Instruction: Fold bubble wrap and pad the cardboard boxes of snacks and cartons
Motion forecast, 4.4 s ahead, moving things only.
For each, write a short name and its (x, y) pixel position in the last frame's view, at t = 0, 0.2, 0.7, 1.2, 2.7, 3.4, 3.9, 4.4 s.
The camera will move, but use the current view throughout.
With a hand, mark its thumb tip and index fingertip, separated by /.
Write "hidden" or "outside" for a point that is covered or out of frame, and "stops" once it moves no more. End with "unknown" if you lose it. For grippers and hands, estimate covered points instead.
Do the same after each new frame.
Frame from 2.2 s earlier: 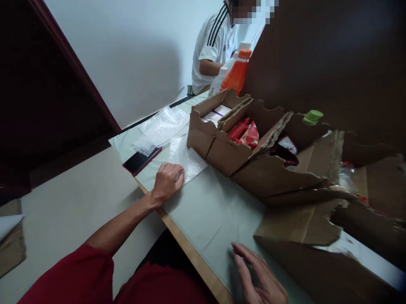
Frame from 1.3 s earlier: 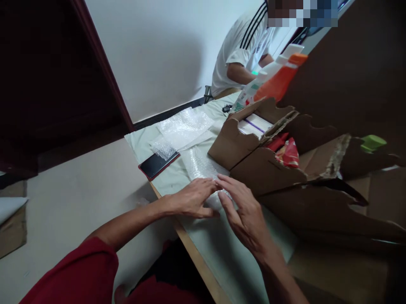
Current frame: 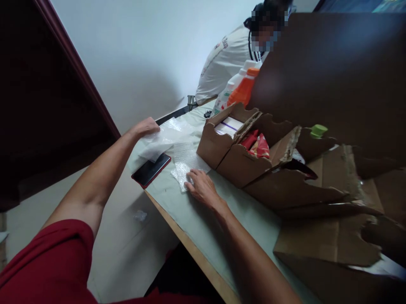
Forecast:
long bubble wrap strip: (164, 140) (168, 138) (212, 203) outside outside (241, 287) (243, 253) (241, 248)
left hand: (158, 133)/(157, 135) (157, 123)/(156, 128) (201, 249)/(210, 235) (228, 261)/(235, 253) (211, 239)/(212, 224) (237, 231)/(255, 223) (216, 261)/(223, 237) (221, 287)/(236, 265)
right hand: (186, 183)/(184, 180) (186, 180)/(185, 179) (219, 215)/(213, 211) outside outside outside outside/(272, 281) (247, 291)/(234, 278)

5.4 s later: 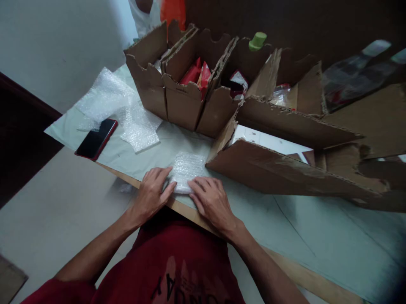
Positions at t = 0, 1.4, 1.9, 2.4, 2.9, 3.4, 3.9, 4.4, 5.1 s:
long bubble wrap strip: (186, 176) (217, 203) (218, 219) (375, 177) (394, 149) outside stops
cardboard box with white carton: (285, 152) (285, 152) (285, 152) (280, 157) (276, 155) (277, 157) (220, 173) (307, 199) (339, 183)
left hand: (172, 181)/(173, 170) (211, 224)/(207, 194) (209, 206)/(202, 204) (242, 157)/(280, 138) (246, 158)/(273, 153) (220, 170)/(213, 136) (192, 189)/(181, 165) (237, 250)/(242, 211) (269, 264)/(301, 236)
right hand: (192, 193)/(188, 184) (208, 219)/(223, 189) (228, 235)/(224, 208) outside (335, 169)/(333, 177) (393, 218)/(393, 199) (269, 213)/(267, 195) (348, 226)/(349, 209) (394, 200)/(364, 171)

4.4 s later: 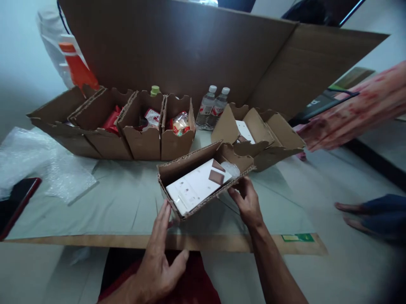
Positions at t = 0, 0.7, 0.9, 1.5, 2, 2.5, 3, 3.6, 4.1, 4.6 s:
cardboard box with white carton: (203, 181) (214, 164) (219, 149) (218, 130) stops
cardboard box with rice crackers: (178, 128) (178, 128) (178, 128) (178, 128) (186, 157) (213, 198) (218, 173) (213, 174) (234, 169) (208, 160)
left hand: (179, 246)/(167, 210) (209, 244)/(211, 208) (222, 215)/(222, 184) (198, 204)/(201, 185) (142, 209)/(148, 200) (175, 215)/(173, 196) (184, 190)/(176, 172) (190, 189)/(183, 184) (190, 189)/(185, 171) (177, 232)/(179, 221)
right hand: (229, 188)/(231, 177) (237, 164)/(228, 152) (242, 168)/(231, 163) (207, 165)/(203, 149) (199, 190)/(189, 188) (236, 230)/(240, 220) (263, 190)/(265, 183) (297, 157)/(275, 156) unknown

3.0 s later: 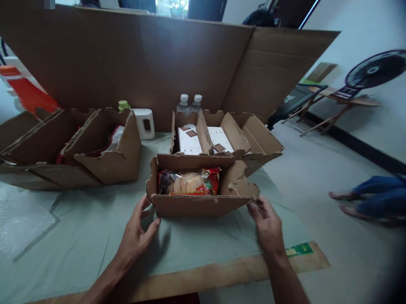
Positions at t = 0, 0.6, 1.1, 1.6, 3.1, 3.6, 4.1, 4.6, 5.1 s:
wide bubble wrap sheet: outside outside outside outside outside outside outside (128, 250) (125, 256)
cardboard box with rice crackers: (197, 187) (195, 186) (206, 182) (193, 186) stops
left hand: (157, 215)/(149, 193) (165, 212)/(160, 205) (165, 212)/(160, 190) (140, 282)/(144, 264) outside outside (17, 268)/(31, 261) outside/(92, 282) outside/(91, 285)
right hand: (245, 202)/(248, 192) (275, 159)/(255, 159) unknown

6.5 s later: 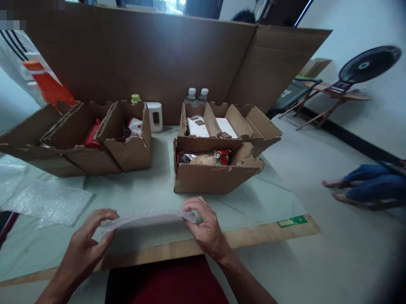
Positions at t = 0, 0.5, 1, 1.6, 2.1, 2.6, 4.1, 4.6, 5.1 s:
wide bubble wrap sheet: (151, 219) (151, 214) (157, 215) (151, 228) (151, 214) (147, 208) hidden (222, 180) (227, 178)
left hand: (115, 226)/(118, 218) (122, 225)/(134, 215) (127, 215)/(124, 204) (139, 192)/(143, 189) (142, 247)/(151, 232) (141, 225)/(144, 210) (178, 207)/(179, 178) (183, 178)/(196, 175) (180, 186)/(165, 160)
right hand: (188, 214)/(182, 210) (171, 217)/(161, 210) (185, 200)/(186, 197) (168, 248)/(161, 230) (163, 240)/(160, 232) (164, 225)/(153, 223) unknown

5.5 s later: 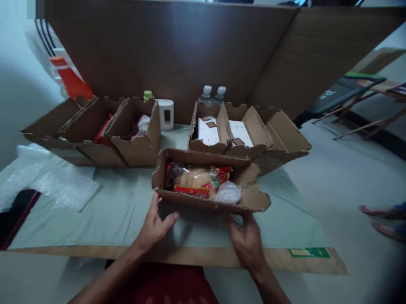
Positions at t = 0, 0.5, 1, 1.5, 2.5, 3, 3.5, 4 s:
cardboard box with rice crackers: (206, 184) (182, 194) (190, 181) (175, 159) (165, 130) stops
cardboard box with dark red snack packets: (136, 133) (136, 133) (136, 133) (136, 133) (136, 133) (130, 146) (168, 197) (187, 168)
left hand: (171, 207)/(162, 185) (149, 199)/(138, 176) (176, 221)/(161, 182) (161, 194)/(157, 168) (152, 196)/(156, 194) (92, 232)/(101, 227) (119, 223)/(108, 195) (148, 200)/(141, 180)
right hand: (221, 209)/(223, 199) (203, 240)/(207, 225) (202, 217)/(204, 214) (191, 195)/(189, 187) (153, 167)/(150, 148) (134, 167)/(134, 169) (205, 235)/(215, 198) (202, 192)/(207, 187)

